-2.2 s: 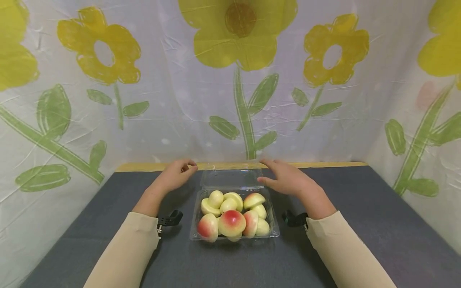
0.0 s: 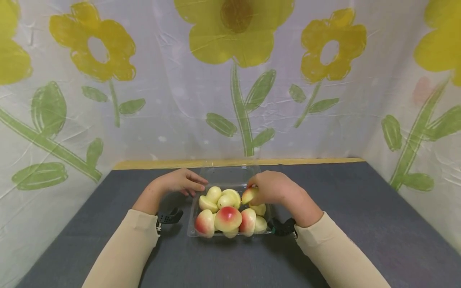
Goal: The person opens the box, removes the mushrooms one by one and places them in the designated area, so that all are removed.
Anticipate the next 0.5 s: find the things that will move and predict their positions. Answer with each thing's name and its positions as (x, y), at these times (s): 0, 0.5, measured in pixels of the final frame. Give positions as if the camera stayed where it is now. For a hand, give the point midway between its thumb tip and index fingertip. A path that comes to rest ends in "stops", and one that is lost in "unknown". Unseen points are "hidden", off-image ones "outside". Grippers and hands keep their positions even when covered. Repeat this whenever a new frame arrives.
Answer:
red-capped toy mushroom: (253, 200) (261, 190)
right hand: (247, 197) (256, 190)

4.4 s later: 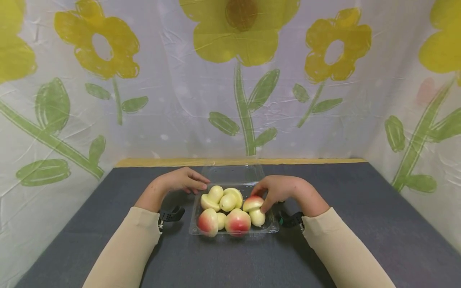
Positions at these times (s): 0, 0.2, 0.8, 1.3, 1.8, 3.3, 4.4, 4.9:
red-capped toy mushroom: (255, 210) (255, 207) (262, 194) (276, 185) (293, 176) (301, 189) stops
right hand: (251, 206) (252, 203) (259, 191) (273, 182) (290, 173) (298, 181) (252, 181) (237, 192)

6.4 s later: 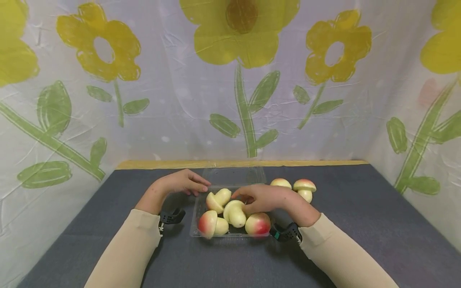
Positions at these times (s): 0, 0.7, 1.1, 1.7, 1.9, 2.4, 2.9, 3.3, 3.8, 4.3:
red-capped toy mushroom: (257, 225) (257, 225) (257, 225) (257, 227) (258, 227) (249, 222) (252, 218) (256, 206) (271, 203) (296, 193)
red-capped toy mushroom: (236, 213) (235, 216) (249, 208) (234, 208) stops
right hand: (232, 203) (235, 207) (244, 196) (243, 216) (248, 219) (242, 223) (247, 219) (249, 204) (262, 195) (288, 186)

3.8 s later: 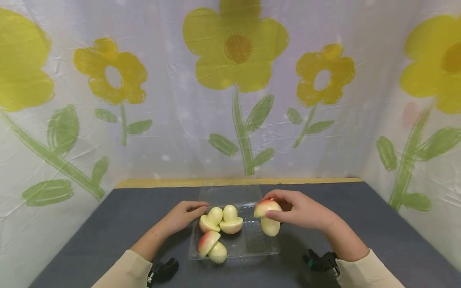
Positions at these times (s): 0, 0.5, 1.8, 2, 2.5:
red-capped toy mushroom: (268, 217) (292, 207) (323, 201) (326, 203) (325, 210)
right hand: (259, 209) (284, 200) (314, 193) (318, 195) (319, 201)

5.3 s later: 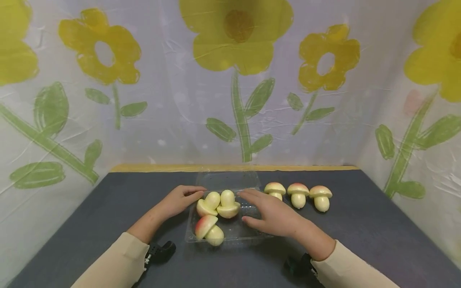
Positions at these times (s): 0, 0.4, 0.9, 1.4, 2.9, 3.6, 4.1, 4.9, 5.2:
red-capped toy mushroom: (228, 205) (236, 206) (238, 207) (237, 210) (238, 226) (241, 226) (246, 218) (272, 204) (285, 208)
right hand: (235, 206) (237, 208) (235, 206) (237, 217) (228, 221) (234, 219) (240, 212) (265, 201) (284, 208)

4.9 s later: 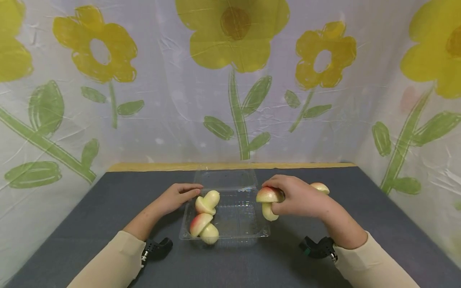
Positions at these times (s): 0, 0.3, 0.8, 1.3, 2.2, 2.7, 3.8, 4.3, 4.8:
red-capped toy mushroom: (269, 202) (283, 206) (279, 224) (276, 217) stops
red-capped toy mushroom: (204, 228) (204, 228) (204, 228) (204, 228) (204, 228) (204, 228) (221, 224) (235, 222) (234, 224)
right hand: (263, 199) (282, 206) (281, 216) (271, 211) (243, 199) (207, 227) (211, 225) (230, 214) (231, 213)

